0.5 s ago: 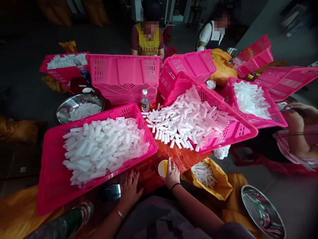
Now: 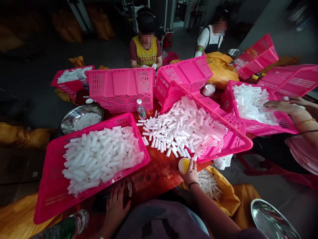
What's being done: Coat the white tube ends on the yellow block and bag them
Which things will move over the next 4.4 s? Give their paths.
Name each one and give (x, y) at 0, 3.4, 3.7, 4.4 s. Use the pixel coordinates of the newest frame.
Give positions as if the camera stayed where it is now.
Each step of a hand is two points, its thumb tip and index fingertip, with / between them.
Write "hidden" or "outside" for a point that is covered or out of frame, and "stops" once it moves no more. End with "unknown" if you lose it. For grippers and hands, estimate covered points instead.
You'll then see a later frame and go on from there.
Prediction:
white cloth: (223, 161) (139, 201) (137, 198) (147, 192)
left hand: (126, 199)/(123, 186) (93, 227)/(94, 226) (106, 227)/(93, 223) (105, 214)/(109, 202)
right hand: (180, 170)/(193, 158) (184, 189)/(180, 183) (172, 195)/(169, 180) (186, 189)/(183, 178)

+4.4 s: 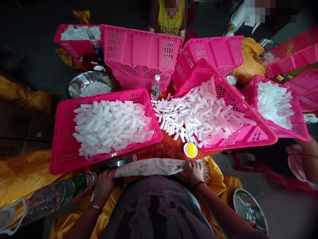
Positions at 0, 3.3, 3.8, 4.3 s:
shallow pink basket of white tubes: (108, 129) (113, 125) (108, 126) (102, 126)
left hand: (110, 178)/(114, 169) (64, 152)/(58, 155) (40, 195)/(56, 183) (77, 164)/(83, 160)
right hand: (186, 170)/(185, 161) (160, 113)/(159, 114) unknown

